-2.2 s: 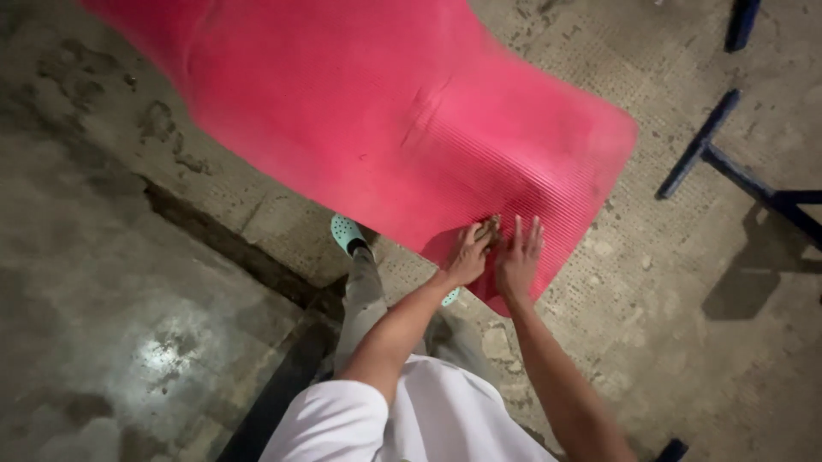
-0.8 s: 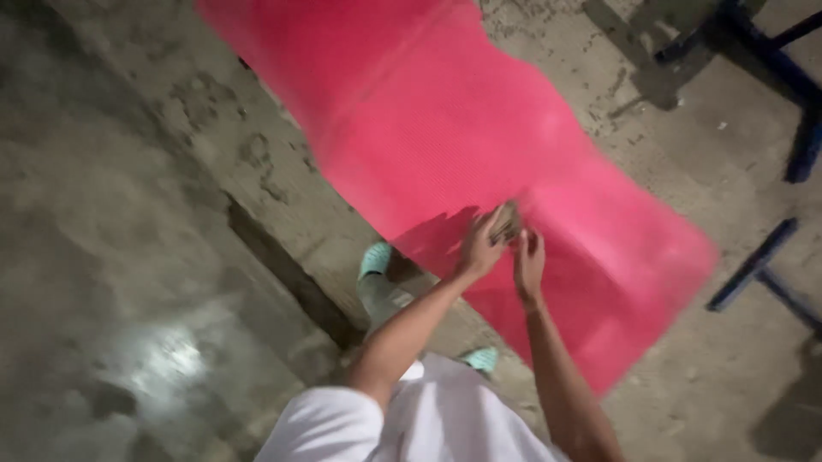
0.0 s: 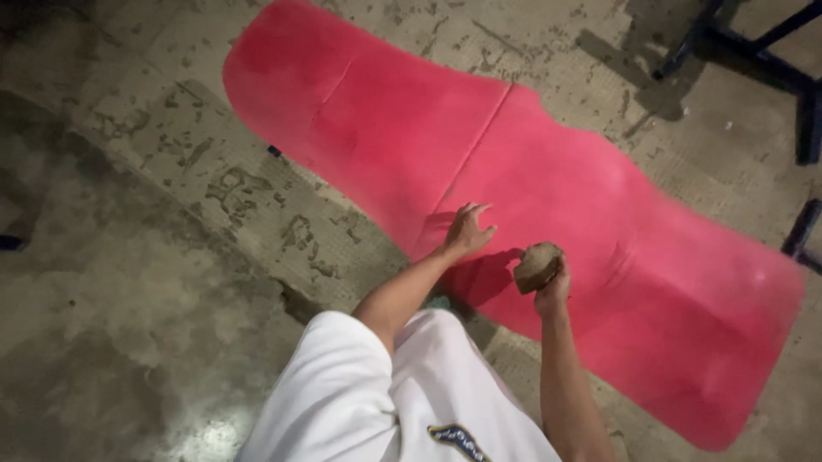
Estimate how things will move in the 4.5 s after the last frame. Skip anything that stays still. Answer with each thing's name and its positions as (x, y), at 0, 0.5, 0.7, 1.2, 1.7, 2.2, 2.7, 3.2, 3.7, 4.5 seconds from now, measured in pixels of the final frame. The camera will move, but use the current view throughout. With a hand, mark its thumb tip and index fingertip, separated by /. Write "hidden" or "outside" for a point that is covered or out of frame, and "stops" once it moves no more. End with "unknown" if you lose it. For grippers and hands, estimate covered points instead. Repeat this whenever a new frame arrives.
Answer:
pink foam exercise mat: (514, 205) (514, 205) (554, 182) (543, 160) (532, 164) (509, 189) (476, 175) (413, 152) (394, 97) (472, 107)
brownish-grey cleaning cloth: (537, 266) (499, 260) (484, 263) (466, 234) (448, 243) (407, 241) (375, 223) (310, 215) (422, 254) (599, 175)
left hand: (494, 226)/(490, 203) (476, 190)/(474, 176) (485, 154)/(486, 143) (519, 118)/(523, 116) (518, 104)/(529, 90) (489, 108)/(503, 75) (475, 125)/(488, 89) (412, 163)/(421, 126) (477, 180)/(492, 150) (530, 227)/(541, 204)
right hand: (565, 255)/(543, 244) (533, 249)/(502, 243) (517, 250)/(499, 259) (496, 230)/(496, 256) (476, 246)/(459, 270) (436, 244)/(426, 259) (407, 216)/(409, 243) (335, 204)/(349, 221) (428, 245)/(429, 256) (574, 191)/(588, 186)

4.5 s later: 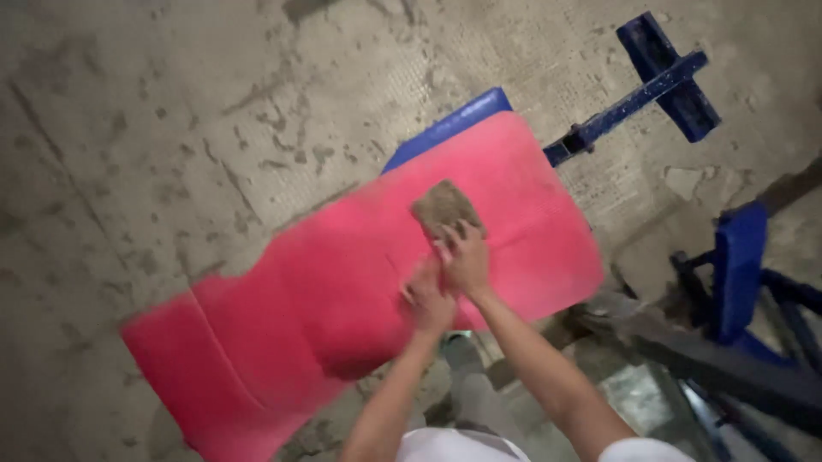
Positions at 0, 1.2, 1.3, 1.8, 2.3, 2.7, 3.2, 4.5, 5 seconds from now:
pink foam exercise mat: (308, 327) (295, 304) stops
brownish-grey cleaning cloth: (446, 212) (431, 190) (454, 163) (438, 155) (392, 187) (496, 129) (359, 209) (453, 147) (481, 163)
left hand: (455, 296)/(437, 267) (410, 243)/(387, 219) (409, 244)/(387, 220) (410, 246)/(387, 222) (414, 248)/(389, 226) (412, 248)/(387, 226) (420, 254)/(391, 231) (421, 245)/(394, 224) (421, 245)/(395, 223)
right hand: (448, 247)/(450, 231) (433, 209)/(425, 188) (452, 177)/(444, 159) (440, 171)/(425, 155) (399, 203)/(387, 193) (495, 136)/(485, 127) (381, 217)/(363, 203) (464, 143)/(448, 150) (482, 174)/(473, 165)

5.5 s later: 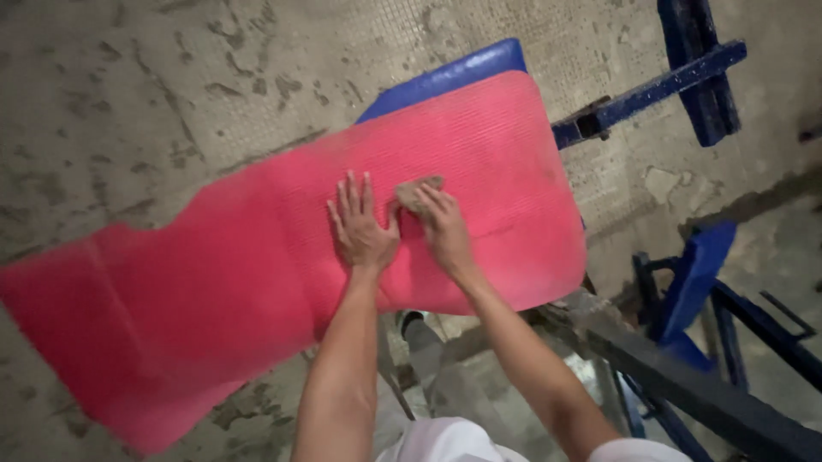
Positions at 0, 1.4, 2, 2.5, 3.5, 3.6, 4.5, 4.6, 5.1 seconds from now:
brownish-grey cleaning cloth: (417, 194) (456, 149) (423, 141) (325, 177) (357, 174) (384, 160) (414, 168) (449, 151) (342, 200)
left hand: (394, 207)/(365, 174) (363, 219)/(344, 189) (361, 218)/(341, 187) (362, 222)/(340, 197) (362, 218)/(337, 188) (358, 216)/(339, 186) (354, 219)/(335, 189) (353, 220)/(334, 189) (352, 222)/(331, 194)
right hand: (424, 212)/(418, 190) (458, 157)/(453, 138) (424, 156)/(410, 140) (343, 197)/(326, 177) (362, 199)/(356, 170) (379, 172)/(373, 161) (408, 173)/(404, 166) (450, 166)/(442, 151) (357, 220)/(345, 196)

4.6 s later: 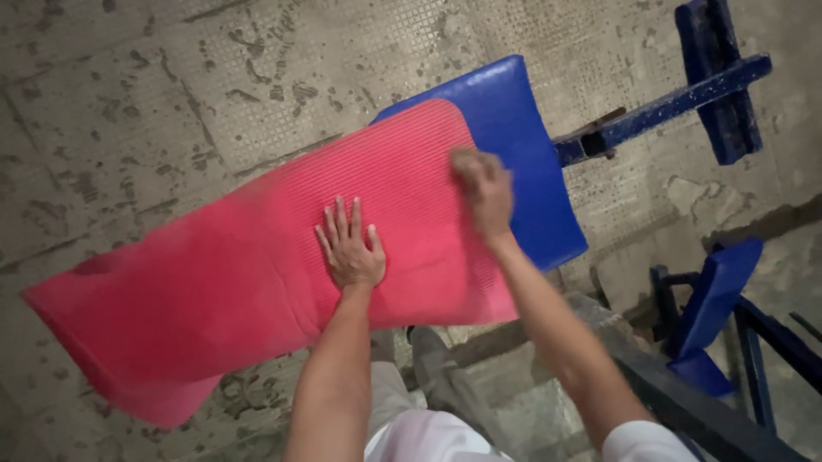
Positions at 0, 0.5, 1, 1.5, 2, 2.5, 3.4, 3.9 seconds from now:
brownish-grey cleaning cloth: (469, 163) (361, 212) (488, 195) (481, 158) (452, 85) (478, 211) (493, 150) (454, 197)
left hand: (372, 228)/(353, 199) (371, 231)/(350, 203) (375, 231)/(355, 202) (357, 195)/(334, 169) (411, 193)/(387, 162) (425, 200)/(400, 167) (423, 196)/(400, 163) (418, 194)/(399, 164)
right hand: (469, 178)/(462, 163) (375, 231)/(364, 208) (475, 188)/(501, 174) (460, 146)/(479, 135) (439, 85)/(452, 69) (500, 202)/(503, 185) (474, 147)/(488, 120) (440, 219)/(438, 189)

